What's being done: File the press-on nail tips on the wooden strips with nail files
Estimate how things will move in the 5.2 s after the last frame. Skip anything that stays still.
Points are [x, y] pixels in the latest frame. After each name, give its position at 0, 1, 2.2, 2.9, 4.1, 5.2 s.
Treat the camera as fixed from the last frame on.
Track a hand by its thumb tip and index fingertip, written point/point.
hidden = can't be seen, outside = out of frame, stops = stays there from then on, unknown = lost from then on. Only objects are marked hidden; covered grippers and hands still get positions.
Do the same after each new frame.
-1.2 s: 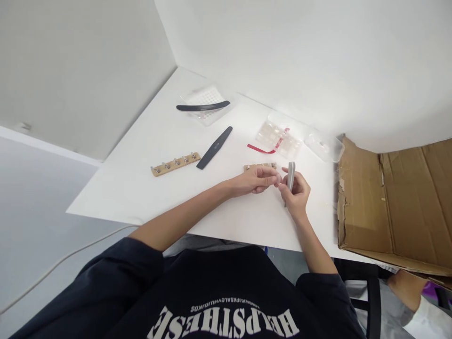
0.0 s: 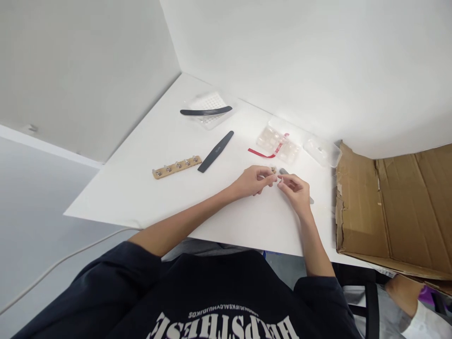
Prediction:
clear press-on nail tip: [278, 179] [274, 184] [275, 180] [277, 178] [278, 178] [268, 173]
left hand: [277, 178]/[273, 184] [276, 184]/[274, 181] [273, 181]/[273, 177] [263, 173]/[262, 166] [263, 173]/[261, 167] [262, 164]/[262, 167]
right hand: [278, 183]/[278, 178] [276, 183]/[270, 186] [274, 181]/[273, 184] [280, 178]/[276, 182] [281, 178]/[277, 182] [268, 173]/[264, 174]

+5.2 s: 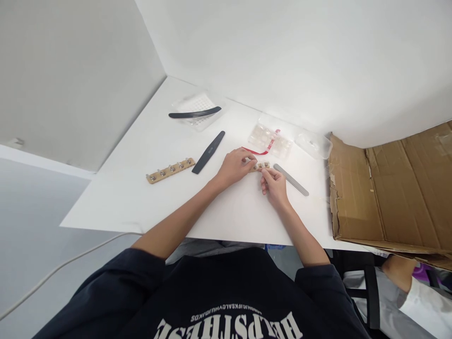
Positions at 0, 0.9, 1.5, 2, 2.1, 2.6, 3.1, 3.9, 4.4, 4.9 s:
left hand: [255, 161]/[256, 165] [253, 163]/[255, 166] [255, 160]/[254, 166] [253, 149]/[243, 165] [250, 148]/[248, 160] [246, 143]/[240, 163] [250, 152]/[250, 157] [260, 147]/[262, 147] [254, 135]/[258, 136] [253, 138]/[259, 138]
right hand: [261, 169]/[258, 171] [259, 175]/[254, 166] [259, 175]/[253, 166] [288, 167]/[282, 181] [289, 166]/[282, 174] [287, 166]/[291, 184] [295, 166]/[289, 177] [315, 155]/[308, 156] stops

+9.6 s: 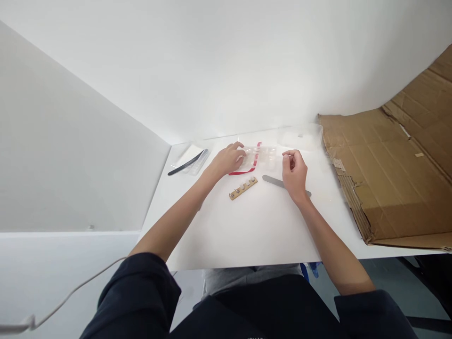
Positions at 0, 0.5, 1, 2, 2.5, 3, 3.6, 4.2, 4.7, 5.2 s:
left hand: [240, 158]/[245, 159] [244, 159]/[246, 161] [244, 156]/[245, 158] [244, 152]/[245, 152] [241, 139]/[244, 141] [244, 136]/[245, 142] [237, 132]/[239, 137] [236, 131]/[239, 137] [239, 133]/[240, 139] [239, 134]/[240, 140]
right hand: [286, 155]/[283, 158] [286, 156]/[283, 159] [285, 156]/[282, 159] [285, 156]/[282, 159] [286, 157]/[283, 159] [280, 156]/[279, 156] [274, 155]/[273, 160] [276, 160]/[275, 161] [278, 155]/[272, 159] [273, 162]/[273, 164]

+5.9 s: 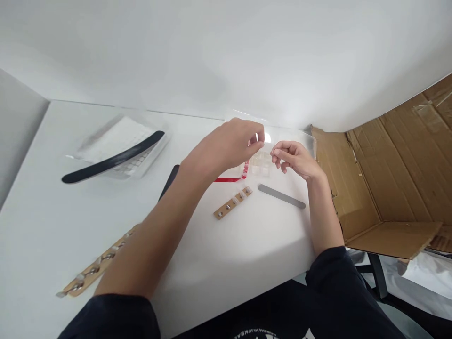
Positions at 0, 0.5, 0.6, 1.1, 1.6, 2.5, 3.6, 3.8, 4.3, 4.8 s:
left hand: [261, 144]/[258, 150] [279, 143]/[275, 152] [281, 135]/[279, 145] [277, 134]/[275, 143] [272, 139]/[272, 148] [271, 141]/[269, 150] [268, 141]/[267, 150] [272, 147]/[270, 155] [266, 162]/[264, 165] [250, 150]/[254, 153]
right hand: [272, 150]/[274, 157] [282, 142]/[279, 154] [291, 140]/[285, 151] [270, 167]/[265, 170] [271, 170]/[267, 171] [279, 169]/[270, 169] [277, 150]/[277, 154] [274, 153]/[276, 155] [275, 159]/[272, 161] [278, 156]/[269, 159]

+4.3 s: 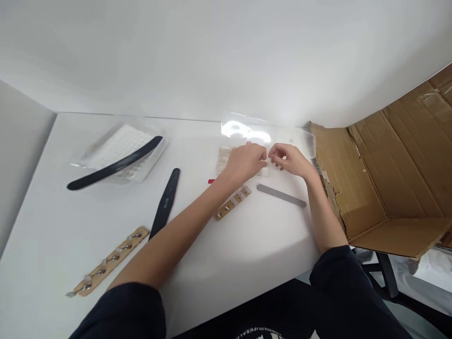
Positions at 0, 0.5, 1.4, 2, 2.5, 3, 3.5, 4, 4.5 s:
straight black nail file: [165, 203] [165, 203] [165, 203] [165, 203] [165, 203] [165, 203] [180, 194] [203, 208] [215, 220]
translucent press-on nail tip: hidden hidden hidden [267, 145] [269, 150] [277, 155] [274, 173] [260, 194] [250, 219]
left hand: [264, 162]/[262, 165] [248, 150]/[252, 154] [251, 155]/[253, 160] [259, 147]/[259, 152] [244, 134]/[244, 140] [256, 182]/[257, 177] [179, 201]/[178, 187] [217, 194]/[210, 192] [217, 201]/[229, 202]
right hand: [273, 158]/[270, 161] [276, 155]/[267, 158] [273, 156]/[265, 159] [266, 145]/[267, 149] [275, 138]/[277, 144] [291, 132]/[294, 143] [277, 171]/[276, 168] [263, 192]/[262, 181] [250, 216]/[248, 202]

